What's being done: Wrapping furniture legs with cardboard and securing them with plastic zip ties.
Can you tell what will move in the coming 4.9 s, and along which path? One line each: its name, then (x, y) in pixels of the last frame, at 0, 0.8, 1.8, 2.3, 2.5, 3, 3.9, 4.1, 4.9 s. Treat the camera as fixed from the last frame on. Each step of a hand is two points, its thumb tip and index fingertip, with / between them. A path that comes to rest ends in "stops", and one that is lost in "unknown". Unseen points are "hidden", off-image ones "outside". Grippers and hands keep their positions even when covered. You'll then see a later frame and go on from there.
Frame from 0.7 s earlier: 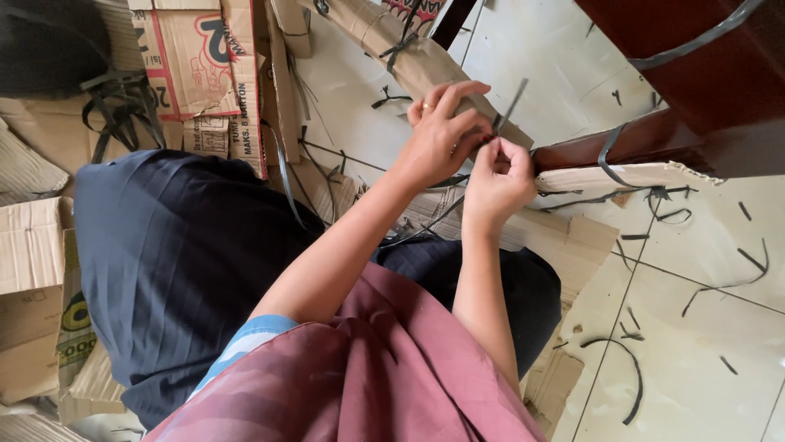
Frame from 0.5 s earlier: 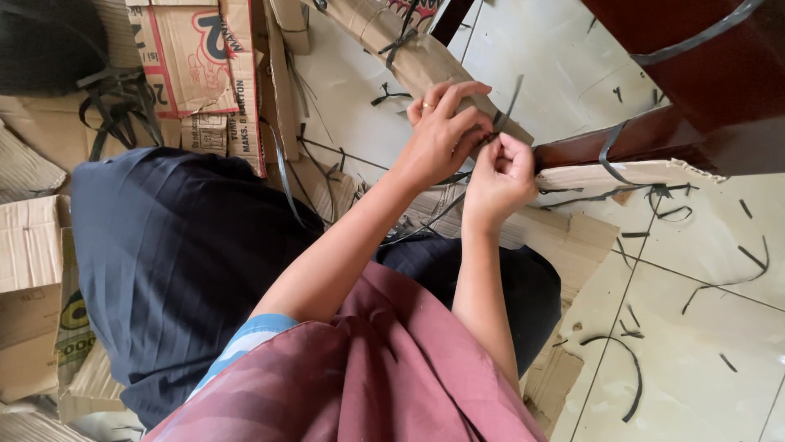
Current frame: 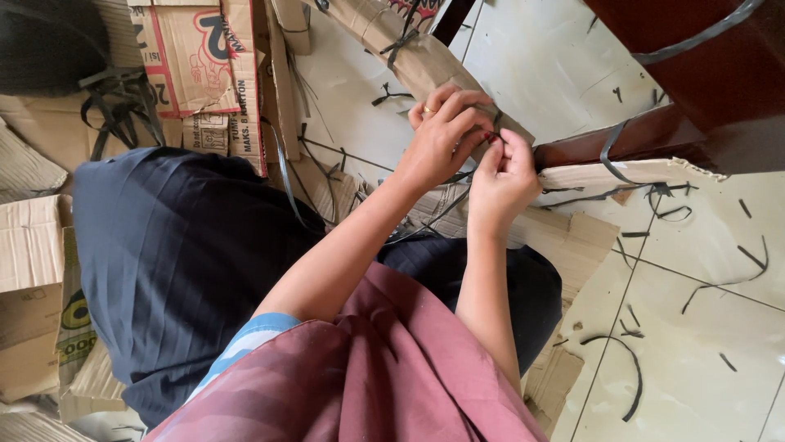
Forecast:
dark wooden table wrapped in cardboard: (681, 80) (681, 80) (681, 80) (681, 80) (681, 80) (681, 80) (704, 91) (728, 83) (755, 134)
long black plastic tying string: (446, 210) (451, 206) (462, 204) (455, 210) (437, 215) (456, 191) (500, 245) (516, 243) (575, 220)
left hand: (489, 130)/(489, 128) (491, 140)/(487, 134) (405, 151)/(422, 125) (391, 216)/(393, 202) (409, 217)/(406, 203) (440, 178)/(439, 182) (426, 190)/(443, 186) (444, 230)/(457, 223) (465, 236)/(467, 187)
right hand: (499, 143)/(501, 133) (497, 146)/(491, 141) (484, 179)/(482, 181) (479, 194)/(482, 215) (449, 204)/(452, 211) (451, 226)/(451, 232) (541, 183)/(580, 175) (537, 196)/(579, 179) (483, 210)/(524, 214)

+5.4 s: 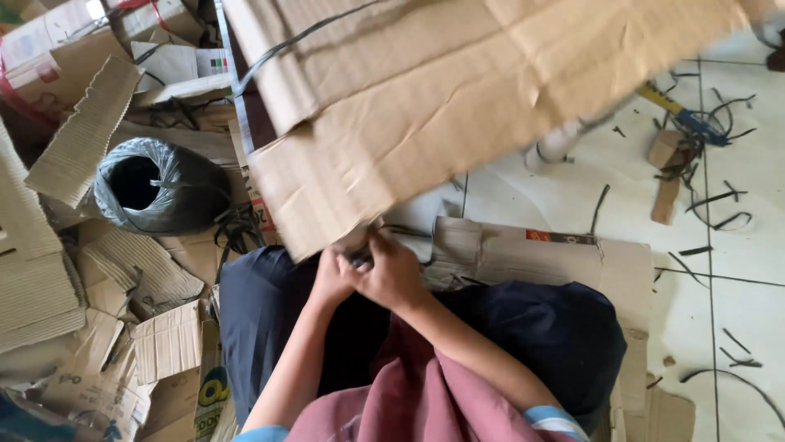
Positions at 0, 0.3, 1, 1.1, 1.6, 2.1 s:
dark wooden table wrapped in cardboard: (442, 86) (416, 107) (399, 86) (398, 83) (385, 92) (415, 96)
left hand: (359, 267)/(357, 251) (310, 252)/(339, 236) (320, 240)/(289, 219) (321, 239)/(287, 224) (311, 240)/(285, 222) (317, 241)/(300, 221)
right hand: (341, 260)/(363, 245) (401, 241)/(409, 261) (524, 186)/(559, 164) (518, 173)/(549, 151) (518, 204)/(530, 195) (527, 211)/(581, 204)

